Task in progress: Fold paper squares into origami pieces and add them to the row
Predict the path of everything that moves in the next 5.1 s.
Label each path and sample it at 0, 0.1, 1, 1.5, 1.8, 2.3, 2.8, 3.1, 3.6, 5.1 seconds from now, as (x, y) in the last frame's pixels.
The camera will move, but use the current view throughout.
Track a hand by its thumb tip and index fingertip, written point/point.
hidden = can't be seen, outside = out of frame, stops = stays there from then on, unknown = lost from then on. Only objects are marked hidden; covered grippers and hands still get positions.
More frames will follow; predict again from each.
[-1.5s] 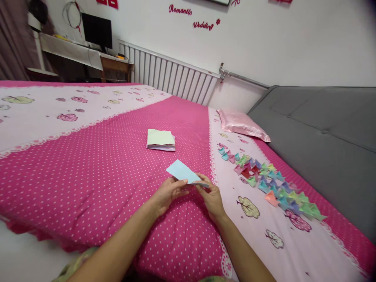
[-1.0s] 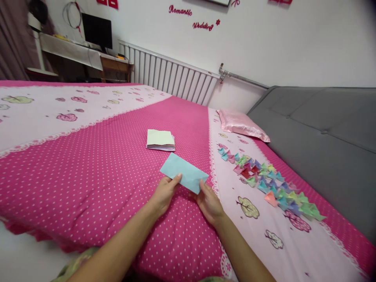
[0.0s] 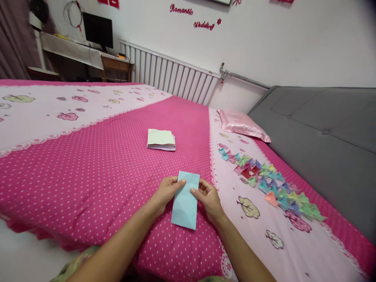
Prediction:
light blue origami paper: (186, 200) (186, 200) (184, 198) (190, 178) (191, 178) (191, 178) (188, 175) (194, 180) (189, 177) (188, 172)
left hand: (189, 180)/(191, 184) (188, 179)/(190, 185) (188, 198)/(188, 197) (176, 167)/(185, 171) (188, 179)/(189, 175) (188, 180)/(189, 174) (183, 176)/(187, 172) (189, 180)/(193, 179) (186, 178)/(191, 175) (181, 172)/(188, 177)
right hand: (192, 190)/(192, 181) (192, 189)/(192, 180) (199, 184)/(197, 179) (203, 180)/(205, 176) (203, 181)/(205, 177) (204, 181)/(206, 177) (200, 184)/(201, 174) (202, 181)/(202, 177) (200, 184)/(200, 170) (202, 181)/(203, 172)

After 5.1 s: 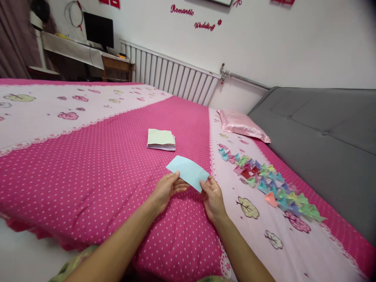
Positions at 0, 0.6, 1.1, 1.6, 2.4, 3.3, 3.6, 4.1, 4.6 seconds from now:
light blue origami paper: (188, 172) (184, 173) (188, 179) (190, 180) (186, 172) (190, 176) (192, 178) (195, 189) (205, 175)
left hand: (181, 172)/(187, 177) (176, 171)/(181, 172) (185, 177)/(189, 179) (187, 180)/(191, 182) (184, 177)/(189, 177) (193, 184)/(191, 177) (189, 180)/(187, 174) (193, 188)/(191, 179) (187, 178)/(188, 194)
right hand: (202, 181)/(203, 172) (201, 186)/(203, 169) (193, 189)/(189, 185) (192, 190)/(188, 186) (199, 183)/(197, 185) (199, 183)/(204, 174) (198, 186)/(202, 174) (200, 183)/(200, 178) (207, 178)/(210, 173)

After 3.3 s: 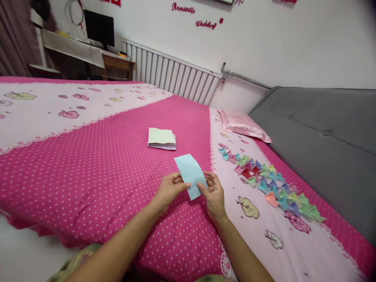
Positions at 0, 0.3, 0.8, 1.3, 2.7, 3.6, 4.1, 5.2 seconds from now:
light blue origami paper: (191, 175) (193, 177) (196, 188) (205, 174) (187, 181) (184, 175) (184, 174) (190, 186)
left hand: (194, 184)/(192, 176) (189, 179)/(187, 173) (194, 187)/(192, 179) (187, 177)/(189, 193) (186, 176)/(189, 174) (181, 171)/(189, 168) (180, 172)/(183, 165) (187, 187)/(192, 179)
right hand: (200, 183)/(204, 173) (198, 185)/(203, 173) (201, 182)/(201, 178) (208, 177)/(210, 172) (196, 188)/(197, 178) (199, 189)/(193, 184) (203, 184)/(207, 168) (193, 192)/(193, 187)

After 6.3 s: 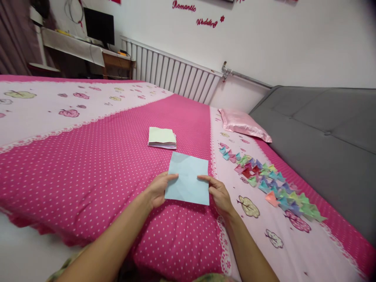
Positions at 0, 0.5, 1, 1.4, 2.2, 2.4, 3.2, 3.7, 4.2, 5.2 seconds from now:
light blue origami paper: (188, 179) (188, 181) (196, 171) (190, 174) (187, 173) (189, 174) (182, 172) (188, 176) stops
left hand: (180, 176)/(185, 173) (181, 177)/(185, 174) (179, 168)/(192, 171) (190, 176)/(191, 174) (176, 168)/(182, 166) (172, 166)/(179, 163) (179, 171)/(183, 169) (183, 175)/(188, 174) (183, 174)/(190, 175) (195, 184)/(198, 183)
right hand: (208, 191)/(198, 178) (197, 194)/(194, 179) (204, 181)/(200, 183) (197, 183)/(193, 190) (203, 182)/(199, 178) (204, 182)/(200, 178) (197, 191)/(194, 176) (193, 193)/(188, 183) (195, 191)/(191, 184) (200, 184)/(208, 180)

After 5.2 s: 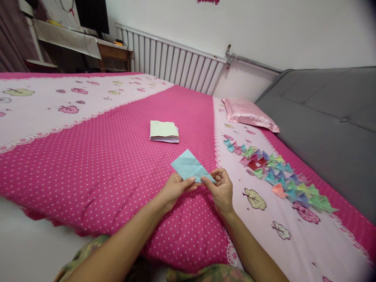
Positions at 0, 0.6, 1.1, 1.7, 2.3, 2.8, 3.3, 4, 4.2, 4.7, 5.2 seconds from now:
light blue origami paper: (191, 168) (190, 164) (198, 171) (203, 167) (201, 175) (199, 174) (198, 169) (198, 167) (198, 169) stops
left hand: (199, 178)/(201, 177) (194, 172)/(193, 175) (199, 181)/(194, 185) (193, 173)/(193, 173) (196, 173)/(195, 172) (190, 176)/(195, 171) (199, 181)/(198, 174) (196, 174)/(189, 159) (198, 178)/(195, 180) (201, 184)/(199, 183) (202, 183)/(198, 187)
right hand: (204, 178)/(212, 174) (208, 173)/(213, 170) (204, 176)/(204, 176) (202, 178)/(205, 181) (203, 182)/(202, 173) (200, 184)/(199, 179) (206, 176)/(203, 178) (207, 176)/(215, 176) (209, 175)/(218, 172) (200, 180)/(202, 176) (205, 176)/(203, 184)

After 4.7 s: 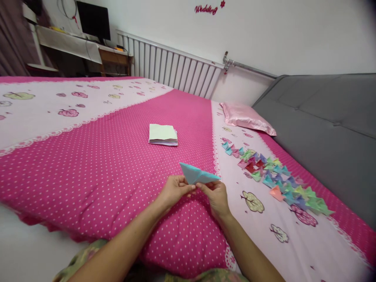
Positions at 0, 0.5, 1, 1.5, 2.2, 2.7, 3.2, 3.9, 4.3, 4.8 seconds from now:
light blue origami paper: (197, 175) (197, 173) (195, 173) (196, 177) (199, 185) (198, 186) (198, 186) (199, 185) (199, 186) (205, 190)
left hand: (200, 186)/(197, 186) (200, 186)/(197, 190) (200, 184)/(193, 190) (193, 180)/(195, 180) (193, 184)/(195, 188) (194, 183)/(195, 188) (195, 182)/(195, 187) (195, 183)/(195, 186) (194, 184)/(194, 189) (198, 185)/(198, 192)
right hand: (199, 183)/(200, 179) (203, 178)/(202, 187) (215, 174)/(211, 178) (217, 175)/(207, 169) (206, 184)/(201, 171) (205, 182)/(201, 172) (204, 184)/(200, 174) (205, 183)/(199, 174) (202, 184)/(201, 169) (196, 189)/(197, 175)

